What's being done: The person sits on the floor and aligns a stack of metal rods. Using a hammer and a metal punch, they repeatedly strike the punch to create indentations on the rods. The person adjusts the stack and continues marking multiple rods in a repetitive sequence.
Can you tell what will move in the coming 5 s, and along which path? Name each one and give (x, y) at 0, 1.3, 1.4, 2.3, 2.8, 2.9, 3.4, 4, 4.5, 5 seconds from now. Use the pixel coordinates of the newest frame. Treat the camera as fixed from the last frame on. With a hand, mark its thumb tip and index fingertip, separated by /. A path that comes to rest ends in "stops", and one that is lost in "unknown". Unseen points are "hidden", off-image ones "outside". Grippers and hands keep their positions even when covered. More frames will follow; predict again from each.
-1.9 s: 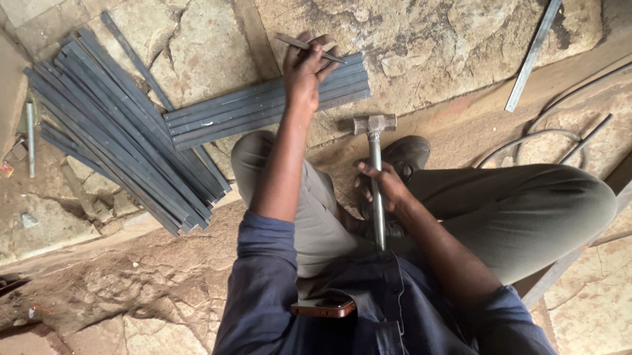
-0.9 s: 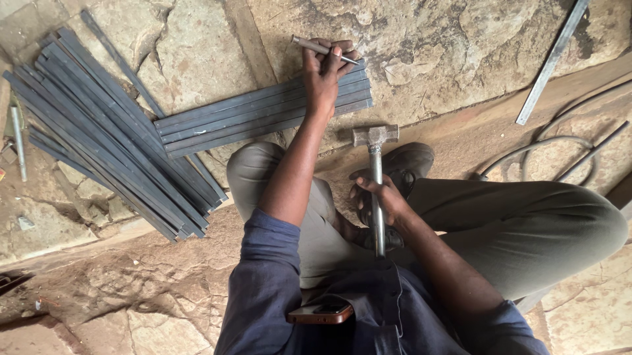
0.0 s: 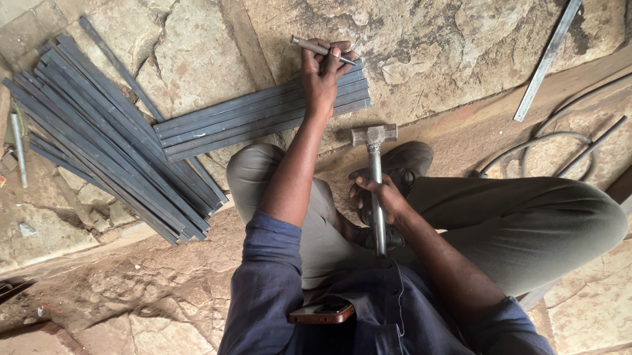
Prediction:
steel-handled hammer: (375, 173) (374, 172) (374, 171) (463, 151) (434, 109) (432, 123) (414, 151) stops
pointed metal punch: (324, 51) (338, 47) (343, 49) (366, 55) (374, 53) (363, 55) (322, 52) (330, 56) (333, 57) (339, 54)
left hand: (334, 50)/(329, 46) (350, 52)/(350, 48) (352, 52)/(354, 50) (366, 59)/(369, 51) (372, 61)/(376, 56) (364, 56)/(368, 54) (333, 50)/(329, 46) (340, 55)/(337, 50) (343, 56)/(339, 51) (350, 58)/(349, 52)
right hand: (358, 179)/(351, 177) (357, 178)/(353, 178) (358, 177)/(354, 178) (460, 155)/(442, 159) (405, 124)/(419, 130) (405, 135)/(415, 146) (396, 149)/(403, 155) (391, 149)/(399, 159) stops

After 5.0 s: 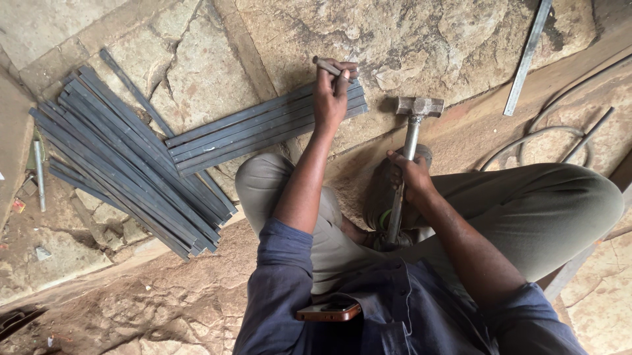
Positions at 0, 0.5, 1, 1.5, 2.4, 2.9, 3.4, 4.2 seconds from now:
steel-handled hammer: (409, 150) (413, 149) (582, 106) (452, 133) (568, 141) (417, 110) (415, 140) (411, 137)
pointed metal punch: (333, 69) (348, 66) (362, 65) (338, 66) (360, 72) (358, 74) (322, 75) (331, 77)
left hand: (344, 71)/(343, 66) (356, 73)/(355, 71) (367, 71)/(364, 67) (349, 69)/(346, 64) (364, 75)/(365, 70) (360, 75)/(358, 72) (334, 71)/(329, 68) (342, 75)/(337, 72)
right hand: (389, 153)/(397, 162) (399, 149)/(402, 156) outside/(601, 120) (451, 139)/(434, 146) (526, 127)/(488, 147) (396, 124)/(408, 130) (398, 137)/(404, 147) (390, 141)/(399, 149)

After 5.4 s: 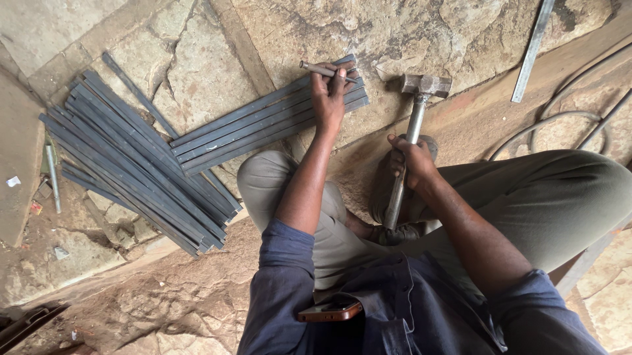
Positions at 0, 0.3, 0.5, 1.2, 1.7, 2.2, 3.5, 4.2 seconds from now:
steel-handled hammer: (413, 132) (412, 132) (412, 134) (595, 142) (414, 127) (418, 139) stops
pointed metal punch: (329, 72) (329, 72) (337, 71) (362, 76) (325, 71) (325, 88) (332, 91) (333, 90)
left hand: (340, 71)/(335, 67) (344, 72)/(340, 68) (351, 73)/(347, 70) (368, 75)/(366, 70) (340, 72)/(340, 69) (337, 84)/(331, 82) (343, 89)/(337, 85) (344, 88)/(338, 85)
right hand: (391, 137)/(401, 146) (391, 137)/(401, 145) (391, 136)/(401, 146) (532, 124)/(496, 122) (393, 141)/(402, 151) (396, 142)/(400, 152) (396, 146)/(397, 156) (398, 147)/(398, 155)

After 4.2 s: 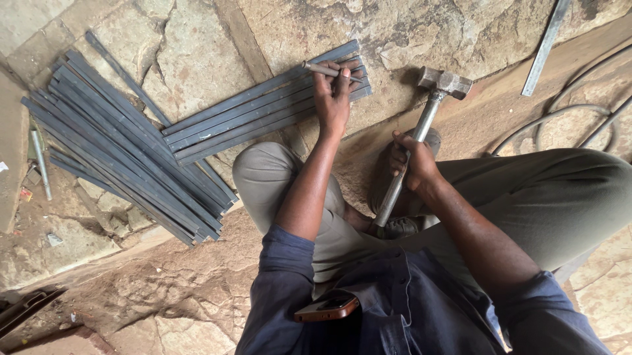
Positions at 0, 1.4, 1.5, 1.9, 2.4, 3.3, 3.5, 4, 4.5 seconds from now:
steel-handled hammer: (421, 129) (435, 102) (438, 111) (418, 139) (411, 144) (413, 143) (414, 141) (413, 130) outside
pointed metal punch: (333, 73) (380, 46) (368, 59) (320, 73) (332, 91) (333, 94) (334, 90) (362, 59) (385, 53)
left hand: (345, 71)/(338, 67) (378, 75)/(379, 67) (367, 74)/(367, 67) (328, 79)/(322, 77) (343, 88)/(337, 85) (344, 89)/(338, 87) (345, 88)/(340, 84) (366, 77)/(366, 70) (379, 80)/(383, 66)
right hand: (399, 136)/(399, 143) (413, 145)/(423, 135) (408, 148)/(413, 146) (393, 154)/(401, 157) (380, 158)/(390, 161) (383, 158)/(390, 159) (384, 156)/(393, 160) (391, 152)/(399, 157) outside/(580, 176)

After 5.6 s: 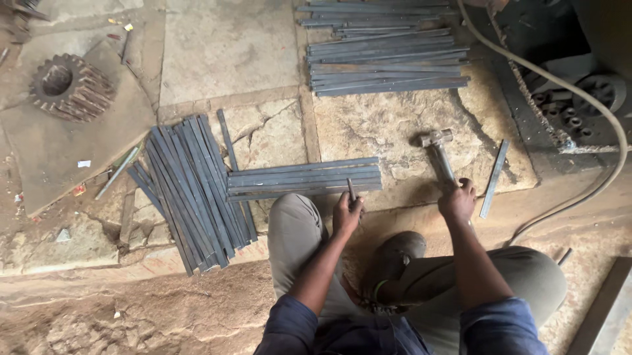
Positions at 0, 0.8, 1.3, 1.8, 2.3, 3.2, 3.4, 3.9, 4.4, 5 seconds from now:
pointed metal punch: (351, 192) (377, 207) (415, 175) (403, 161) stops
small bundle of flat blue-grey metal rods: (304, 179) (304, 179) (304, 179) (304, 179) (304, 179) (298, 173) (300, 174) (306, 174) (308, 173) (295, 168)
left hand: (363, 198)/(358, 200) (370, 218)/(358, 196) (370, 227)/(361, 206) (373, 229)/(364, 211) (304, 167)/(296, 154) (250, 193)/(251, 157) (251, 193)/(252, 160) (253, 184)/(257, 165) (261, 185)/(260, 167) (253, 179)/(251, 166)
right hand: (449, 191)/(445, 177) (394, 199)/(391, 200) (422, 191)/(425, 182) (422, 196)/(425, 188) (400, 179)/(401, 170) (377, 180)/(376, 175) (379, 181)/(377, 176) (384, 178)/(384, 174) (387, 178)/(387, 173) (372, 185)/(373, 179)

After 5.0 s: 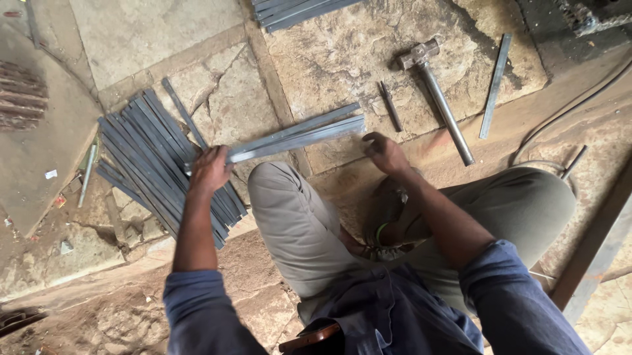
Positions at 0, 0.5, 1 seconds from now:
small bundle of flat blue-grey metal rods: (278, 141) (287, 152) (337, 69)
left hand: (232, 167)/(228, 153) (236, 178)/(232, 161) (283, 95)/(286, 69)
right hand: (364, 147)/(364, 140) (351, 125)/(331, 128) (404, 23)/(379, 34)

